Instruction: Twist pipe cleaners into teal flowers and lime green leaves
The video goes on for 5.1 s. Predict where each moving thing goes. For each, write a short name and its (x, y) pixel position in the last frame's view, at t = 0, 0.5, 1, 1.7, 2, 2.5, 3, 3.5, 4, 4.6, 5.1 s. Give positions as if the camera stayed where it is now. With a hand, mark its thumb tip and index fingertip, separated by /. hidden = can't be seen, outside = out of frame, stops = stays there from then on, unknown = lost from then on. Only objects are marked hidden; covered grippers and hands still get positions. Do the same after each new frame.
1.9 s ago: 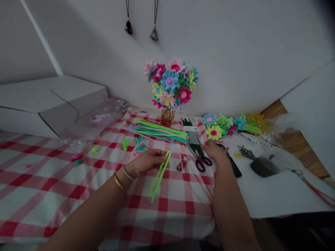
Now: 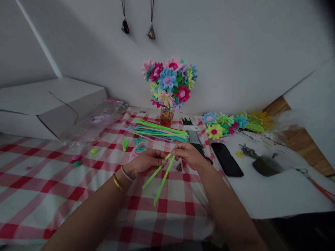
right hand: (173, 153)/(174, 155) (179, 151)/(180, 152) (170, 159)/(172, 161) (174, 154)/(172, 152) (171, 157)/(169, 157) (172, 152)/(175, 155) (169, 159)/(169, 159) (173, 154)/(172, 155) (174, 153)/(172, 154) (177, 153)/(175, 156) (180, 152)/(180, 154)

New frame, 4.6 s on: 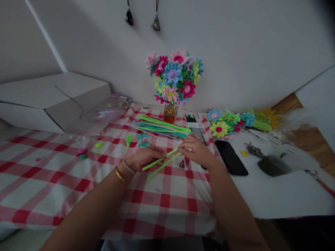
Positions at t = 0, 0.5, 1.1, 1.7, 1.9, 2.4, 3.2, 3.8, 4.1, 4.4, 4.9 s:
lime green pipe cleaner: (167, 159) (170, 161) (168, 164) (168, 165) (169, 162) (169, 164) (168, 163) (165, 153) (160, 144) (161, 144) (168, 150)
left hand: (167, 156)/(165, 158) (170, 158)/(173, 161) (172, 160)/(174, 162) (172, 162)/(174, 163) (171, 163)/(173, 163) (173, 160)/(175, 162) (172, 161)/(174, 163) (168, 150)/(169, 152) (161, 140)/(163, 142) (164, 142)/(163, 145) (167, 151)/(169, 156)
right hand: (181, 149)/(179, 152) (184, 148)/(183, 151) (182, 149)/(180, 149) (181, 148)/(179, 147) (181, 148)/(179, 148) (181, 146)/(179, 146) (181, 147)/(178, 145) (185, 140)/(184, 139) (165, 164)/(166, 164) (174, 157)/(173, 160) (186, 140)/(185, 142)

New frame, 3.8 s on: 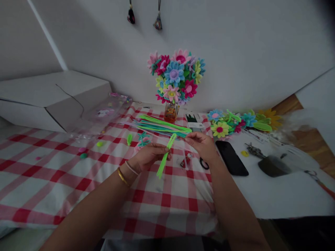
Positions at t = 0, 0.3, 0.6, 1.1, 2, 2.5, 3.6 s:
lime green pipe cleaner: (166, 153) (162, 143) (162, 144) (170, 149) (168, 160) (167, 162) (169, 144)
left hand: (169, 150)/(170, 152) (163, 140)/(165, 141) (165, 142)/(165, 145) (169, 150)/(171, 156) (168, 159)/(169, 159) (168, 160)/(167, 165) (171, 148)/(173, 145)
right hand: (186, 140)/(185, 139) (166, 164)/(167, 164) (175, 157)/(174, 160) (187, 140)/(186, 142) (174, 156)/(168, 157) (171, 158)/(169, 158) (174, 146)/(174, 150)

